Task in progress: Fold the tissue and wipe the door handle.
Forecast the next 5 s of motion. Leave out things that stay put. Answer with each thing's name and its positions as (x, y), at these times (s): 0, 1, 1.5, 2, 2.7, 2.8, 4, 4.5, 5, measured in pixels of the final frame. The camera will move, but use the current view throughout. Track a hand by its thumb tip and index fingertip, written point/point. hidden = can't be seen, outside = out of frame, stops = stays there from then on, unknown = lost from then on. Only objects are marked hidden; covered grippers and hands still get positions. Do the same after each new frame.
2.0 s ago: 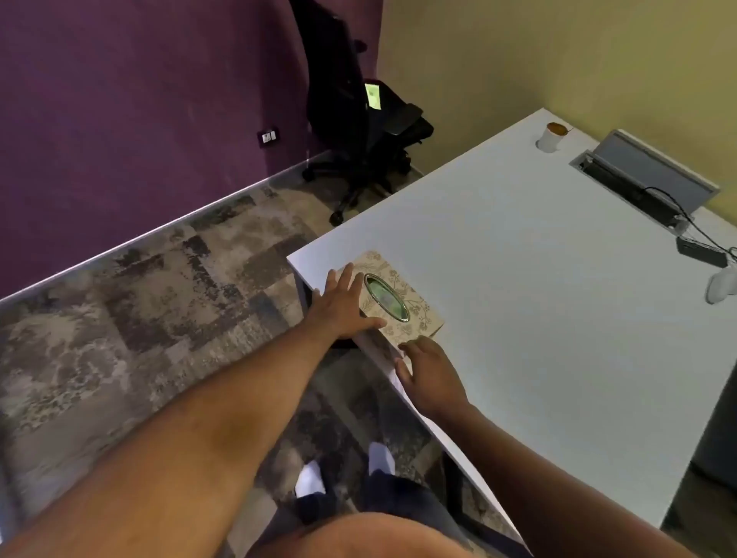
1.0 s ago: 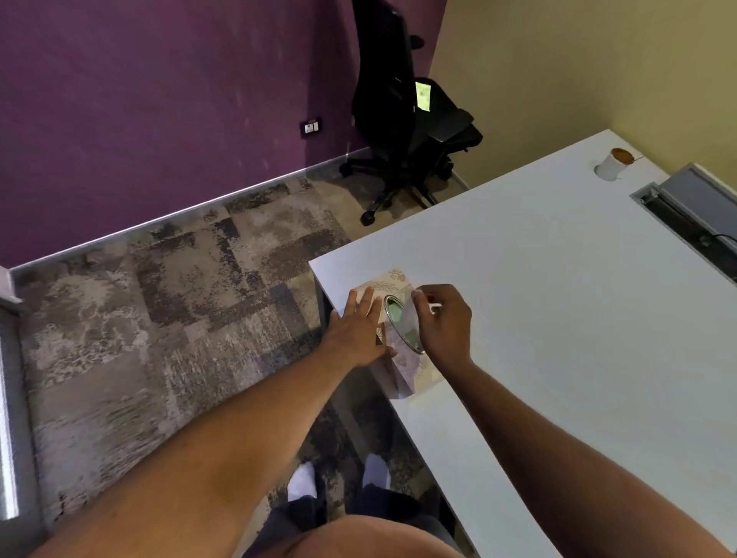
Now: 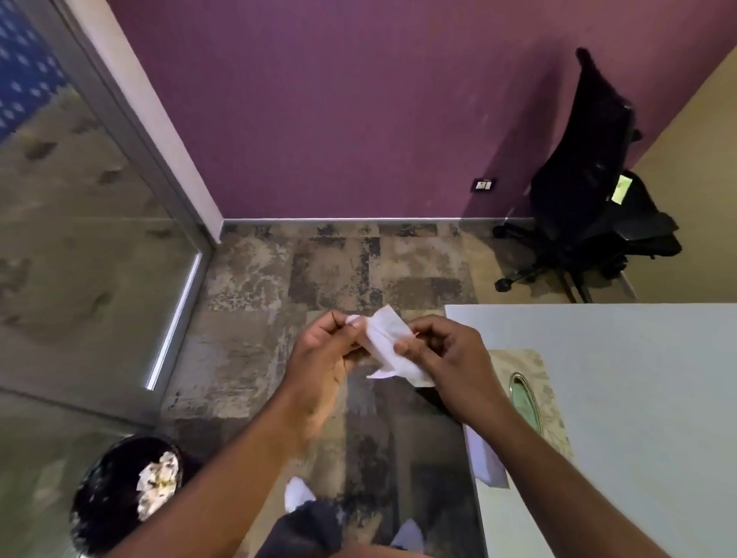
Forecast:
white paper tissue: (389, 345) (49, 233) outside outside outside outside outside outside outside
left hand: (362, 322)/(362, 331) outside outside outside outside outside outside outside outside
right hand: (393, 345)/(396, 339) (81, 209)/(100, 226) outside outside outside outside outside outside outside

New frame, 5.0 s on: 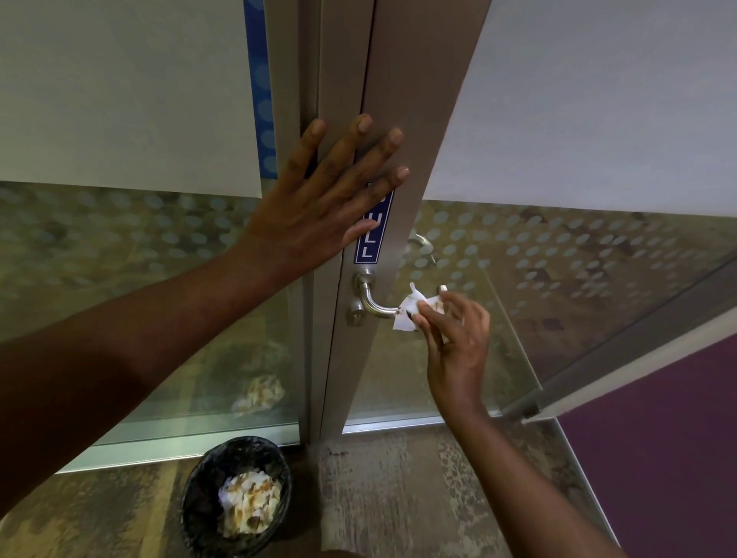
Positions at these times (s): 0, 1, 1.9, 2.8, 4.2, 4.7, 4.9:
white paper tissue: (415, 309) (438, 292) (417, 306) (437, 285) (355, 304) (421, 315) (442, 291)
right hand: (418, 319)/(419, 305) (437, 288)/(444, 286) (404, 323)/(400, 309) (450, 291)/(439, 287) (432, 309)/(364, 305) (482, 321)/(428, 312) (488, 303)/(445, 294)

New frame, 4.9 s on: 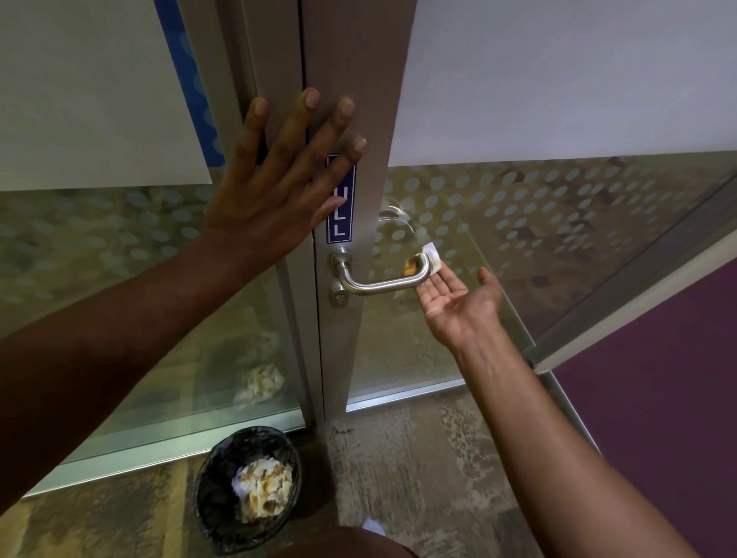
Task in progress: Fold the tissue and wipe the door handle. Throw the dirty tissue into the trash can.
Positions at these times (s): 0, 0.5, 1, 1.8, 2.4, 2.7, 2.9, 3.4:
white paper tissue: (423, 261) (389, 310) (343, 363) (338, 394) (318, 417) (272, 451) (229, 462) (175, 493)
left hand: (343, 195)/(359, 127) (341, 203)/(351, 130) (305, 385)/(344, 392) (316, 433)/(340, 393) (315, 433)/(298, 407) (271, 462)/(252, 438) (231, 479)/(219, 462) (110, 557)/(105, 535)
right hand: (470, 268)/(426, 263) (397, 313)/(391, 303) (363, 361)/(345, 351) (351, 394)/(329, 399) (322, 418)/(324, 390) (286, 444)/(271, 435) (244, 478)/(223, 456) (184, 494)/(182, 478)

